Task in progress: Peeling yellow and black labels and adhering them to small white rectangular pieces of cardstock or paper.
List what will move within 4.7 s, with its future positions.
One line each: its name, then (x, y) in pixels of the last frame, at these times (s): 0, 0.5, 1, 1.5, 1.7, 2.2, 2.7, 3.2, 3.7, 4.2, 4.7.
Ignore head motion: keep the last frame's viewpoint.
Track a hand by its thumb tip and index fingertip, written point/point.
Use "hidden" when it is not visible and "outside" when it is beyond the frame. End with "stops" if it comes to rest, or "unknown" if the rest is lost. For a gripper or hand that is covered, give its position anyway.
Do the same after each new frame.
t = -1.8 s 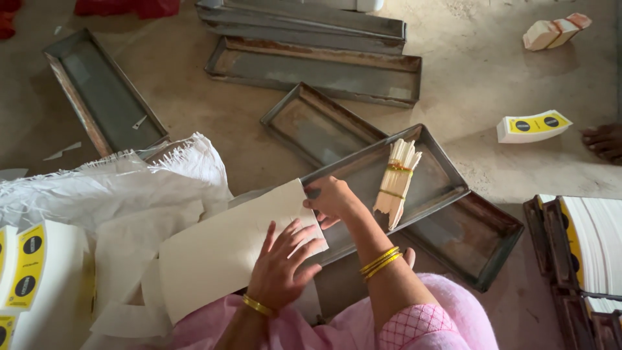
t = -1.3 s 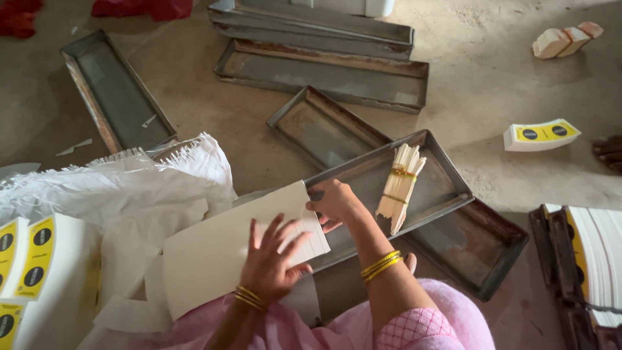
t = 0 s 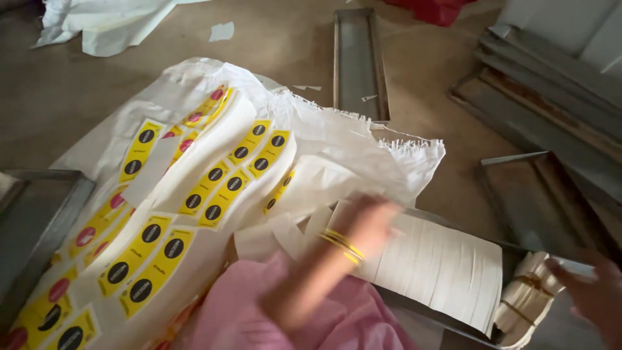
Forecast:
small stack of yellow Nescafe labels: (269, 154) (269, 154) (265, 147) (262, 154) (264, 153) (258, 142) (334, 205) (253, 292) outside outside (196, 347)
left hand: (394, 231)/(393, 209) (277, 160)/(270, 136) (262, 147)/(258, 129) (229, 127)/(229, 120) (235, 141)/(236, 127) (247, 151)/(244, 127) (242, 141)/(242, 123) (224, 287)/(243, 264) unknown
right hand: (557, 265)/(587, 240) (537, 262)/(560, 262) (396, 211)/(393, 199) (260, 120)/(265, 131) (263, 127)/(267, 132) (262, 136)/(255, 127) (344, 188)/(365, 154) (253, 289)/(264, 226) outside/(213, 342) outside/(206, 338) outside/(235, 349)

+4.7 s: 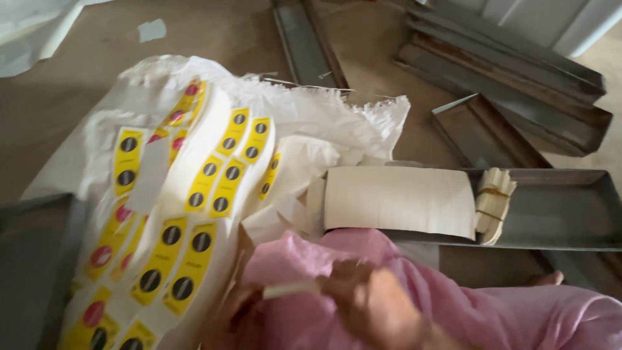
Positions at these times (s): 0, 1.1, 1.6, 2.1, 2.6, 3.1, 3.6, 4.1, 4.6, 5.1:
rubber-banded bundle of cream strips: (494, 204) (591, 202) (591, 195) stops
small stack of yellow Nescafe labels: (292, 290) outside (590, 168) (496, 197) (490, 199) (485, 196) (484, 196) hidden hidden hidden
left hand: (254, 301)/(256, 284) (578, 198)/(566, 164) (555, 242)/(565, 225) (509, 233)/(505, 226) (500, 222)/(505, 211) (505, 224)/(506, 211) (489, 226)/(497, 203) (479, 226)/(488, 191) (466, 215)/(480, 181) (466, 215)/(479, 196)
right hand: (336, 291)/(328, 279) outside (603, 169)/(609, 167) (507, 198)/(514, 196) (490, 188)/(487, 179) (487, 187)/(483, 176) (483, 190)/(481, 174) (471, 193)/(470, 178) (466, 193)/(468, 178) (477, 185)/(469, 180)

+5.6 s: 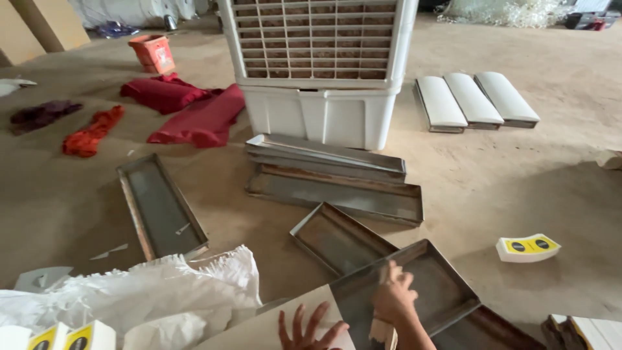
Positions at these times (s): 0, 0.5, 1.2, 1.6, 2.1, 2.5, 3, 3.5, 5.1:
rubber-banded bundle of cream strips: (384, 326) (358, 303) stops
small stack of yellow Nescafe labels: (80, 340) (80, 340) (80, 340) (71, 331) (65, 325) (46, 328) (143, 309) outside outside
left hand: (344, 343)/(341, 320) (190, 331)/(185, 318) (89, 333)/(72, 317) (64, 334)/(59, 321) (72, 336)/(60, 308) (70, 333)/(59, 310) (68, 329)/(68, 314) outside unknown
right hand: (373, 298)/(379, 274) (346, 272)/(367, 237) (162, 315)/(159, 314) (96, 304)/(106, 310) (101, 297)/(110, 301) (94, 314)/(96, 305) (188, 286)/(190, 268) outside outside

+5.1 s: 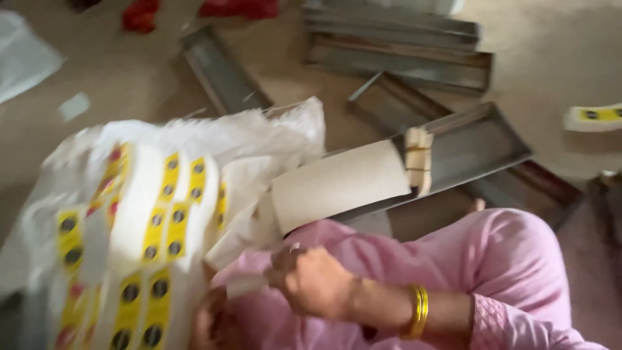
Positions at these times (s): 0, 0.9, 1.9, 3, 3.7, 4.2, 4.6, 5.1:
rubber-banded bundle of cream strips: (419, 159) (467, 174) (488, 141) stops
small stack of yellow Nescafe labels: (248, 285) (513, 86) (486, 117) (483, 118) (450, 147) (434, 143) (435, 142) (426, 137)
thin stack of yellow Nescafe labels: hidden hidden (464, 152) (464, 152) (464, 152) (464, 152) (444, 138) (432, 141)
right hand: (284, 281)/(277, 271) (511, 86)/(518, 83) (478, 113)/(484, 111) (471, 117)/(477, 115) (452, 138)/(454, 134) (423, 153)/(422, 154) (426, 162)/(439, 142) (419, 156)/(439, 131)

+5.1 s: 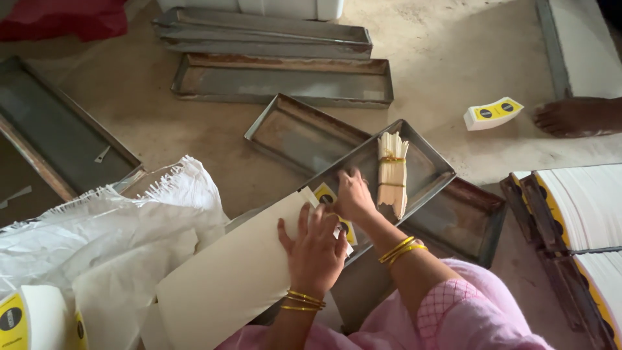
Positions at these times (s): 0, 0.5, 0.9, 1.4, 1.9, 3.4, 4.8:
rubber-banded bundle of cream strips: (392, 175) (392, 175) (392, 175) (392, 175) (392, 175) (392, 175) (384, 189)
thin stack of yellow Nescafe labels: (333, 209) (336, 208) (344, 205) (339, 214) (357, 208) hidden hidden
left hand: (343, 231)/(334, 214) (342, 232)/(333, 216) (342, 229)/(338, 215) (350, 229)/(324, 196) (362, 243)/(329, 207) (351, 263)/(347, 220) (118, 283)/(92, 276)
right hand: (328, 207)/(343, 172) (325, 201)/(330, 182) (335, 190)/(337, 180) (332, 208)/(323, 199) (334, 197)/(326, 200) (336, 199)/(342, 196) (374, 157)/(391, 136)

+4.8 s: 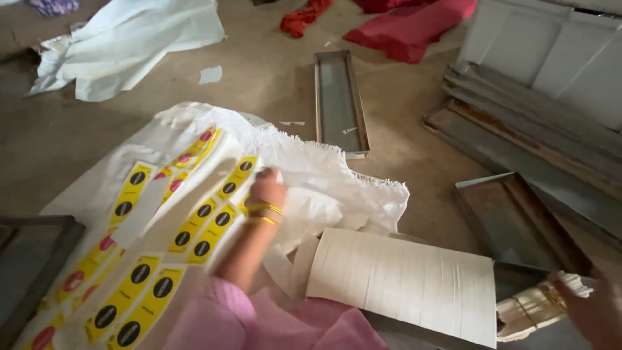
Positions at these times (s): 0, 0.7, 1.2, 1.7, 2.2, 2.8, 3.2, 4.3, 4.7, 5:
rubber-banded bundle of cream strips: (536, 307) (493, 298) hidden hidden hidden hidden hidden hidden hidden hidden
small stack of yellow Nescafe labels: (237, 177) (239, 178) (241, 179) (245, 176) (246, 176) (243, 176) (245, 174) (237, 174) (228, 167) (316, 148)
left hand: (290, 189)/(284, 174) (245, 167)/(241, 156) (233, 161)/(221, 122) (232, 156)/(224, 125) (231, 150)/(219, 119) (230, 149)/(220, 119) (233, 150)/(224, 123) (231, 141)/(227, 122) (230, 138)/(223, 118) (227, 143)/(222, 123)
right hand: (550, 270)/(594, 267) (254, 164)/(252, 169) (241, 161)/(255, 169) (243, 163)/(250, 163) (245, 163)/(249, 161) (244, 164)/(244, 158) (244, 166)/(251, 167) (238, 174)/(247, 171) (236, 173)/(238, 165) (331, 151)/(335, 146)

